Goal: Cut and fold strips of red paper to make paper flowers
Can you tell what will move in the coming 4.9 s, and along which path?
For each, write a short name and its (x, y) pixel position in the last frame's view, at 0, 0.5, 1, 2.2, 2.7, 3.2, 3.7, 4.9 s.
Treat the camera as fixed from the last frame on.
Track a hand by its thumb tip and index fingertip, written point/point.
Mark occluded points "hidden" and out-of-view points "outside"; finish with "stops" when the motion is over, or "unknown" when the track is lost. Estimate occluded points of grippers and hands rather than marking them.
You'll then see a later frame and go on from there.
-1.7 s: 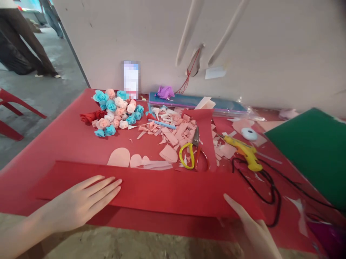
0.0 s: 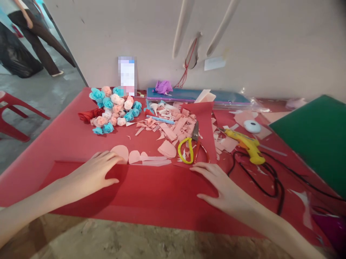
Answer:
long folded red paper strip: (147, 186) (146, 186) (147, 188) (149, 188) (147, 186) (138, 189) (112, 180) (97, 170)
scissors with yellow and red handles: (194, 142) (194, 142) (194, 142) (194, 142) (194, 142) (194, 142) (194, 142) (241, 138)
left hand: (117, 178)/(124, 164) (116, 177)/(122, 166) (125, 180)/(129, 172) (118, 187)/(115, 189) (100, 178)/(104, 164) unknown
right hand: (198, 189)/(189, 171) (197, 190)/(188, 172) (198, 189)/(188, 173) (216, 189)/(208, 192) (198, 187)/(192, 167) (201, 185)/(199, 179) (180, 168)/(178, 166) (230, 138)/(233, 142)

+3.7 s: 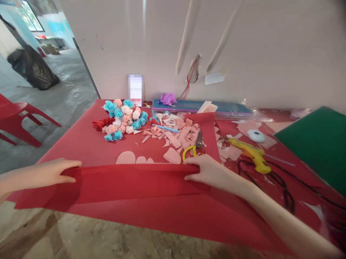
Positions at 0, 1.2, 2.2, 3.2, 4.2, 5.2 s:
long folded red paper strip: (122, 183) (108, 173) (117, 174) (132, 181) (125, 182) (121, 189)
scissors with yellow and red handles: (198, 147) (243, 146) (239, 180) (229, 183) (224, 191) (223, 195)
left hand: (76, 172)/(80, 165) (156, 175)/(163, 175) (183, 175)/(186, 161) (191, 166)/(189, 167) (188, 167)/(186, 167) (186, 166)/(186, 167)
right hand: (185, 174)/(183, 172) (232, 146)/(235, 150) (254, 180)/(229, 168) (241, 181)/(220, 174) (239, 188)/(217, 183) (234, 189)/(217, 188)

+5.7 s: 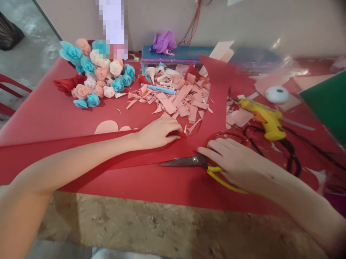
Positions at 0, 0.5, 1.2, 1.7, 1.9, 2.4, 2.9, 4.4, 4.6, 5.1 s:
long folded red paper strip: (100, 163) (104, 162) (104, 164) (104, 164) (103, 164) (104, 164) (113, 155) (114, 159) stops
scissors with yellow and red handles: (205, 162) (204, 161) (196, 163) (194, 169) (187, 166) (184, 172) (202, 170) (190, 165) (181, 165) (183, 167)
left hand: (178, 136)/(179, 136) (178, 136)/(178, 137) (178, 136)/(178, 137) (179, 137)/(180, 137) (179, 137)/(180, 137) (179, 137)/(179, 137) (157, 142)/(166, 140) (156, 146)/(162, 142) stops
right hand: (220, 159)/(198, 151) (217, 155)/(199, 152) (207, 158)/(192, 153) (204, 166)/(190, 159) (195, 164)/(182, 157) (195, 165)/(179, 161) (213, 164)/(196, 159) (197, 164)/(188, 155) (191, 159)/(180, 152) (190, 167)/(181, 158)

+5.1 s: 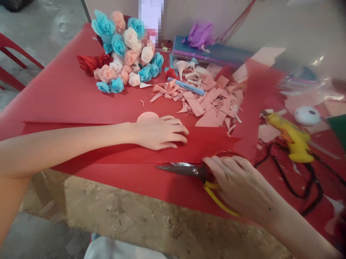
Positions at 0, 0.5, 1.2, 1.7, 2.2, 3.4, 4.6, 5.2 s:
long folded red paper strip: (129, 151) (128, 151) (129, 150) (128, 150) (160, 152) stops
scissors with yellow and red handles: (203, 173) (186, 171) (173, 171) (174, 174) (200, 179) (188, 174) (162, 174) (159, 178)
left hand: (178, 146)/(184, 144) (178, 146)/(185, 143) (179, 146)/(185, 144) (179, 147)/(187, 144) (158, 146)/(167, 146) stops
right hand: (213, 174)/(203, 163) (199, 167)/(186, 159) (185, 168)/(175, 159) (185, 170)/(168, 158) (211, 174)/(191, 161) (197, 175)/(184, 157) (171, 177)/(158, 154) (173, 177)/(154, 161)

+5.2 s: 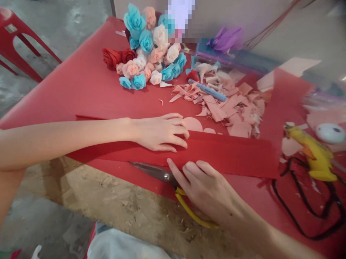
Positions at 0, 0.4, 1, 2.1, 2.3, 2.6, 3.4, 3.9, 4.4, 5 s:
long folded red paper strip: (177, 153) (198, 152) (205, 154) (206, 153) (207, 152) (207, 152) (209, 151) (213, 152) (217, 154) (217, 154)
scissors with yellow and red handles: (175, 179) (195, 183) (209, 189) (197, 180) (188, 178) (184, 178) (172, 174) (170, 177) (184, 181) (182, 180)
left hand: (178, 149)/(185, 148) (167, 151)/(174, 149) (167, 155)/(177, 152) (168, 155)/(178, 149) (169, 155)/(178, 149) (169, 155)/(179, 148) (169, 155)/(178, 149) (160, 153)/(167, 149) (144, 153)/(154, 151) (144, 154)/(155, 151)
right hand: (189, 179)/(170, 161) (208, 181)/(187, 164) (215, 187)/(200, 166) (211, 184)/(197, 165) (203, 183)/(186, 162) (200, 178)/(183, 163) (184, 175)/(171, 162) (184, 178)/(170, 165) (196, 180)/(182, 169) (193, 185)/(181, 165)

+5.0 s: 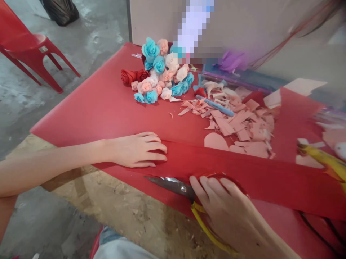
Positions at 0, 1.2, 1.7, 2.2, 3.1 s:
long folded red paper strip: (227, 169) (216, 167) (214, 167) (212, 169) (199, 164)
scissors with yellow and red handles: (192, 193) (175, 189) (174, 189) (166, 188) (252, 123)
left hand: (156, 164)/(165, 161) (157, 163)/(165, 160) (157, 163)/(166, 161) (157, 161)/(166, 159) (150, 150)/(162, 153)
right hand: (204, 199)/(190, 177) (188, 190)/(176, 177) (185, 191)/(174, 175) (176, 188)/(169, 178) (259, 128)/(250, 124)

